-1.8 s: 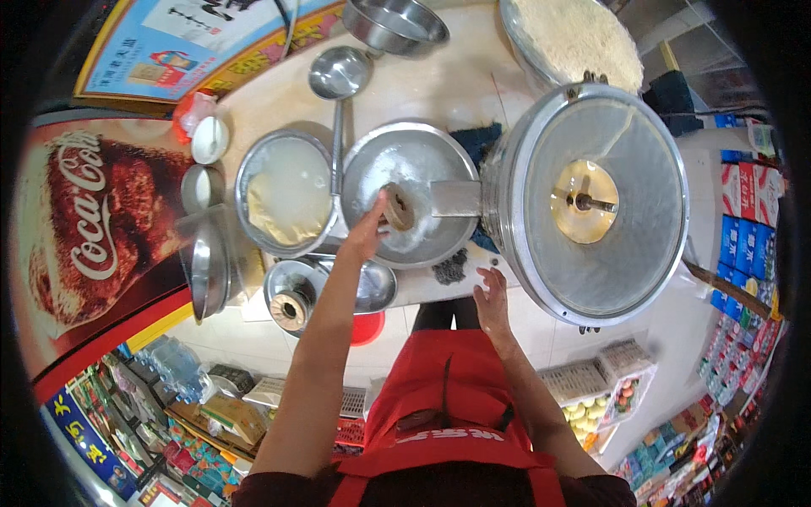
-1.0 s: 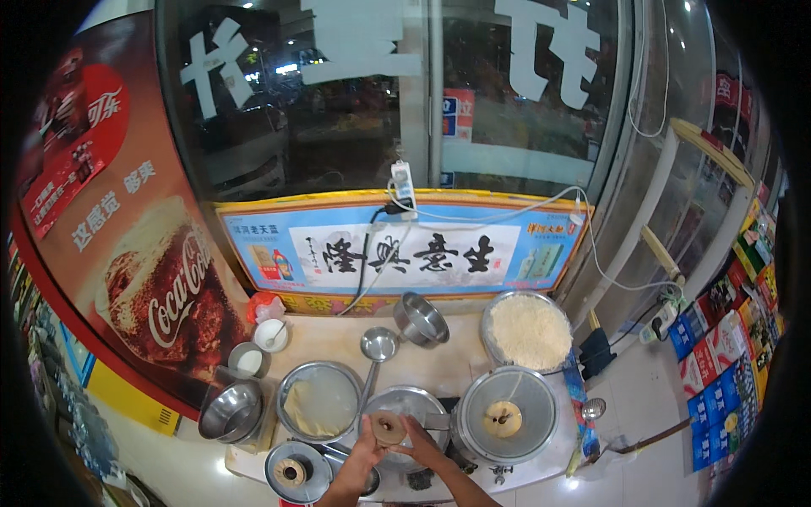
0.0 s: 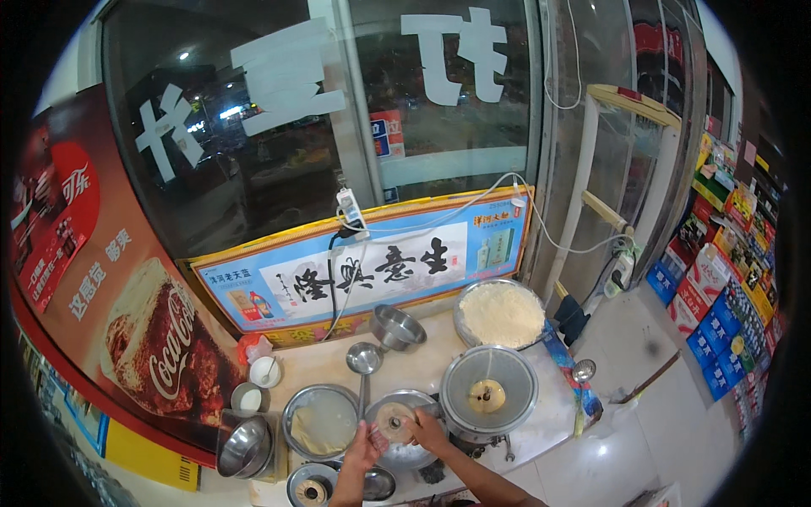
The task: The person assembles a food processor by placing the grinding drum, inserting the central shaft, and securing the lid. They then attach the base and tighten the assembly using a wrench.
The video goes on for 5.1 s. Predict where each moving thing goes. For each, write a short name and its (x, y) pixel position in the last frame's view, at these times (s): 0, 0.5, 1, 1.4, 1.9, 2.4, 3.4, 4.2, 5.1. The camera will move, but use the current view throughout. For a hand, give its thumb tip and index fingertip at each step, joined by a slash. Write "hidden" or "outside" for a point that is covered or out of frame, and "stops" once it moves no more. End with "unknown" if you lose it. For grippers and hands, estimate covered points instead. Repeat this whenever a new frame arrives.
round brown grinding stone: (395, 422) (396, 434) (396, 429) (408, 416) (416, 416) (434, 417) (489, 394) stops
left hand: (359, 422)/(377, 425) (378, 424)/(383, 426) (386, 425)/(386, 428) (372, 411)/(380, 410) (399, 411)/(400, 404) (364, 412)/(373, 412) (468, 437)/(476, 425) (493, 451)/(493, 408) (490, 446)/(474, 400)
right hand: (401, 419)/(404, 419) (397, 436)/(403, 420) (390, 452)/(401, 407) (419, 414)/(396, 409) (439, 409)/(403, 409) (443, 422)/(428, 406) (480, 403)/(503, 375) (511, 413)/(503, 401) (490, 413)/(491, 381)

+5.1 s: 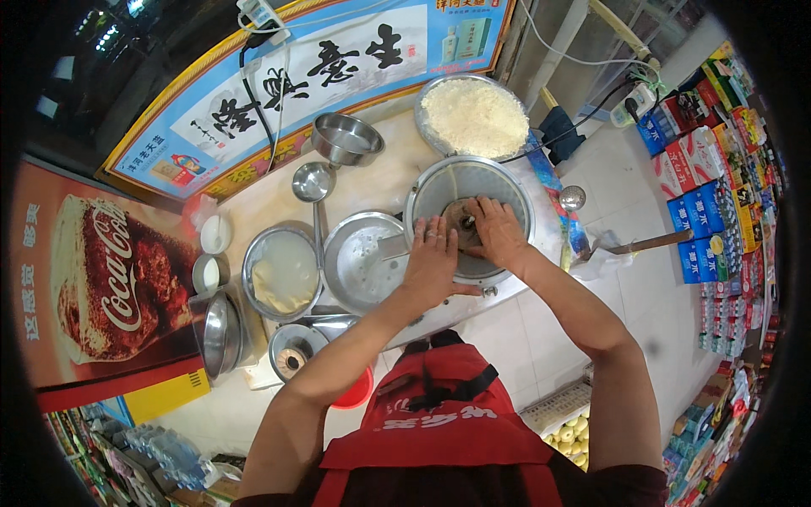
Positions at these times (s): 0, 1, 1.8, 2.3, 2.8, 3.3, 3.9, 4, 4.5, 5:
brass shaft collar: hidden hidden hidden hidden hidden hidden hidden hidden (534, 226) (470, 219)
left hand: (475, 296)/(450, 231) (478, 305)/(476, 239) (478, 302)/(477, 240) (463, 303)/(467, 241) (460, 303)/(474, 239) (475, 303)/(476, 238) (472, 301)/(473, 238) (473, 301)/(473, 238) (472, 301)/(468, 239) (473, 301)/(449, 241)
right hand: (472, 248)/(471, 206) (491, 254)/(477, 237) (491, 243)/(475, 222) (507, 282)/(510, 270) (439, 305)/(440, 294) (386, 293)/(388, 282) (424, 290)/(427, 281) (462, 292)/(465, 284) (539, 233)/(544, 221) (476, 232)/(475, 212)

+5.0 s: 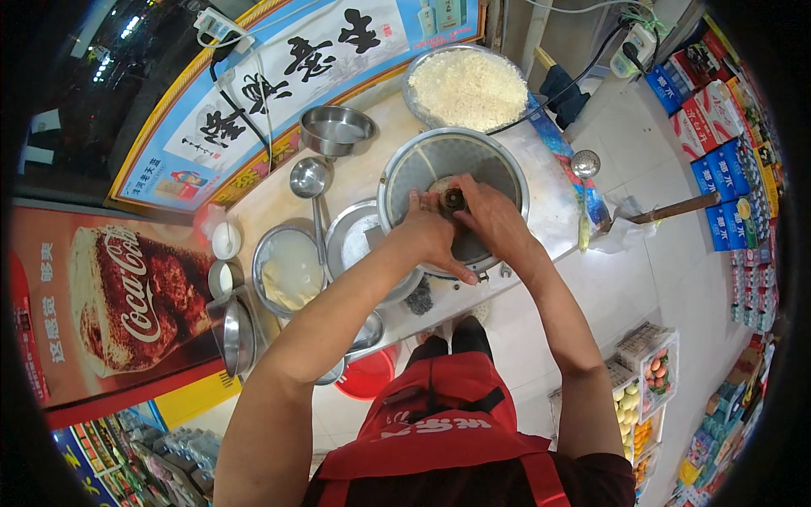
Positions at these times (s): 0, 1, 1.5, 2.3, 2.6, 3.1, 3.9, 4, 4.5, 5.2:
small dark washer: hidden hidden hidden (553, 211) (455, 195) stops
left hand: (466, 290)/(442, 224) (458, 291)/(460, 221) (452, 295)/(462, 224) (462, 292)/(462, 222) (463, 292)/(460, 220) (464, 291)/(427, 238) (463, 295)/(469, 223) (463, 296)/(472, 223) (465, 297)/(475, 228) (467, 289)/(480, 214)
right hand: (462, 212)/(458, 190) (521, 236)/(524, 230) (466, 267)/(474, 261) (551, 216)/(552, 219) (465, 195)/(469, 191) (454, 200)/(457, 191) (451, 295)/(449, 290) (451, 292)/(449, 288) (401, 277)/(400, 273) (525, 248)/(523, 244)

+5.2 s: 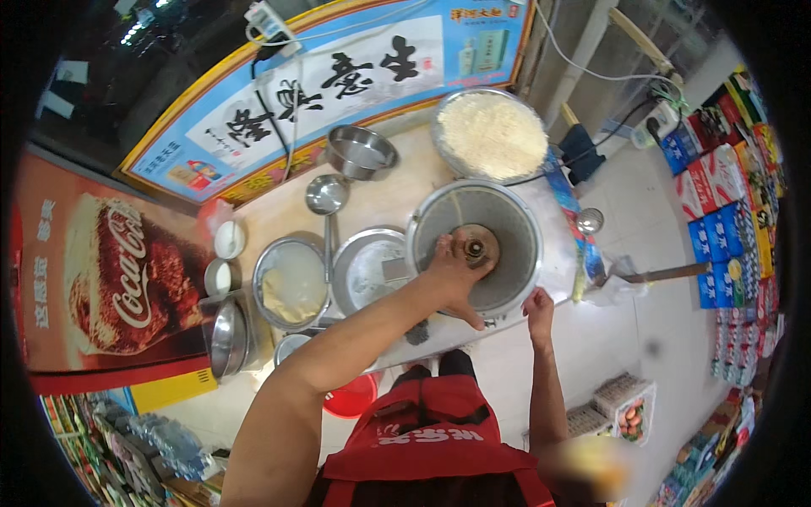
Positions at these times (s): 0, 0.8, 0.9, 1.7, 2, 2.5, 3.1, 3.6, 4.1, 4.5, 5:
small metal nut: (535, 293) (473, 248) stops
steel open-end wrench: hidden hidden hidden (502, 309) (502, 309) (502, 309) (502, 309) (502, 309) (502, 309) (502, 309) (498, 291)
left hand: (472, 330)/(492, 262) (469, 326)/(477, 263) (470, 326)/(478, 264) (476, 324)/(466, 266) (477, 325)/(462, 268) (476, 326)/(467, 268) (474, 326)/(471, 268) (457, 323)/(463, 267) (453, 339)/(462, 274) (478, 334)/(474, 263) (460, 339)/(478, 269)
right hand: (525, 296)/(523, 291) (483, 257)/(470, 241) (483, 257)/(470, 240) (475, 251)/(480, 237) (492, 255)/(489, 246) (495, 252)/(485, 240) (475, 252)/(468, 241) (517, 236)/(520, 223) (555, 319)/(561, 310) (518, 325)/(521, 319) (492, 302)/(496, 301)

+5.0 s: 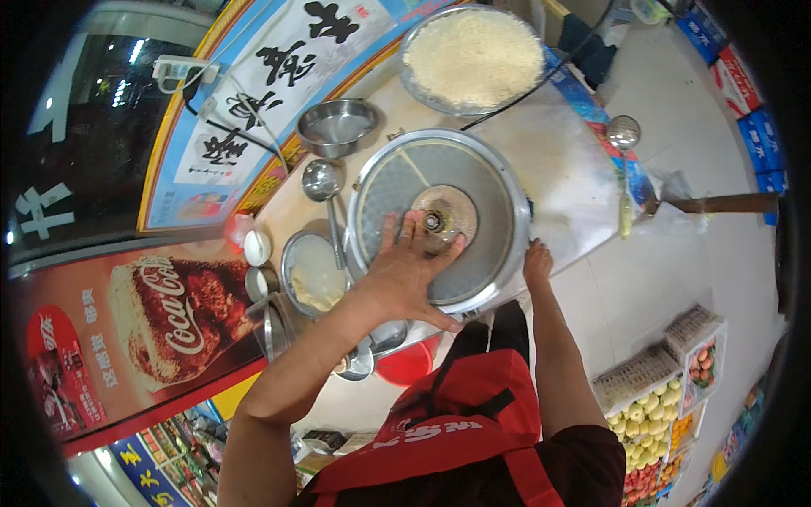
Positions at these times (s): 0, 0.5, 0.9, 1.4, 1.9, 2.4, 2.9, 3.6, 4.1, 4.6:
steel open-end wrench: (532, 236) (548, 246) (592, 252) (561, 225) (476, 208) (483, 197) (482, 181) (489, 181) (502, 215) (571, 211)
left hand: (449, 328)/(462, 236) (456, 324)/(462, 236) (459, 318)/(466, 231) (458, 315)/(469, 230) (446, 314)/(468, 232) (463, 313)/(471, 227) (448, 296)/(436, 250) (437, 300)/(440, 262) (452, 289)/(450, 263) (403, 280)/(402, 252)
right hand: (529, 249)/(533, 246) (547, 251)/(547, 245) (600, 249)/(595, 244) (563, 228)/(569, 222) (485, 211)/(476, 196) (485, 204)/(471, 189) (479, 193)/(465, 184) (479, 194)/(464, 183) (487, 224)/(488, 217) (562, 218)/(571, 201)

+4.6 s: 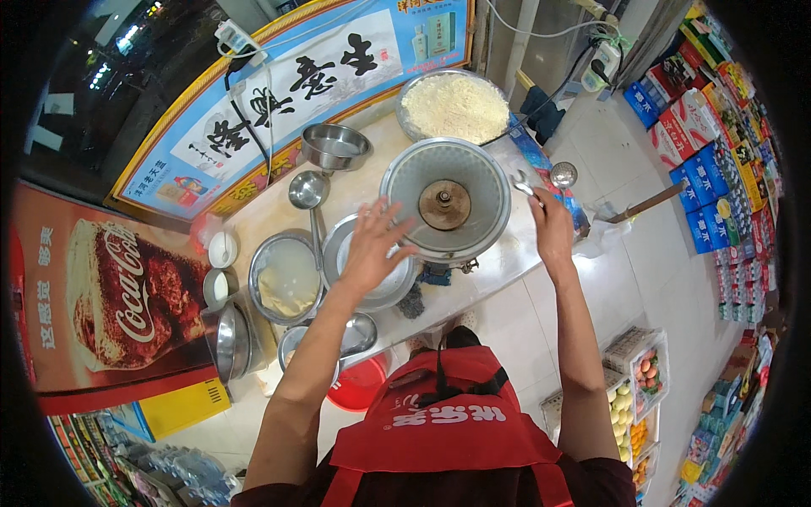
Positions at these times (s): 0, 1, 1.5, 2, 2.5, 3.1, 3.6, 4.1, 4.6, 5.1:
steel open-end wrench: (535, 196) (551, 274) (546, 276) (544, 283) (540, 282) (490, 296) (467, 280) stops
large steel ladle: (308, 191) (308, 191) (308, 191) (308, 191) (308, 191) (308, 191) (308, 191) (303, 192) (282, 188) (249, 418)
left hand: (413, 246)/(414, 223) (431, 268)/(432, 226) (420, 266)/(414, 217) (438, 272)/(432, 231) (439, 270)/(432, 233) (441, 276)/(438, 244) (380, 314)/(365, 292) (326, 252)/(329, 258) (306, 231)/(311, 235) (337, 459)/(341, 450)
right hand: (529, 201)/(534, 193) (545, 284)/(547, 276) (542, 288)/(548, 280) (539, 294)/(545, 287) (536, 293)/(542, 288) (486, 301)/(491, 299) (492, 287)/(490, 284) (516, 348)/(516, 344) (501, 347)/(500, 346) (503, 320)/(504, 320)

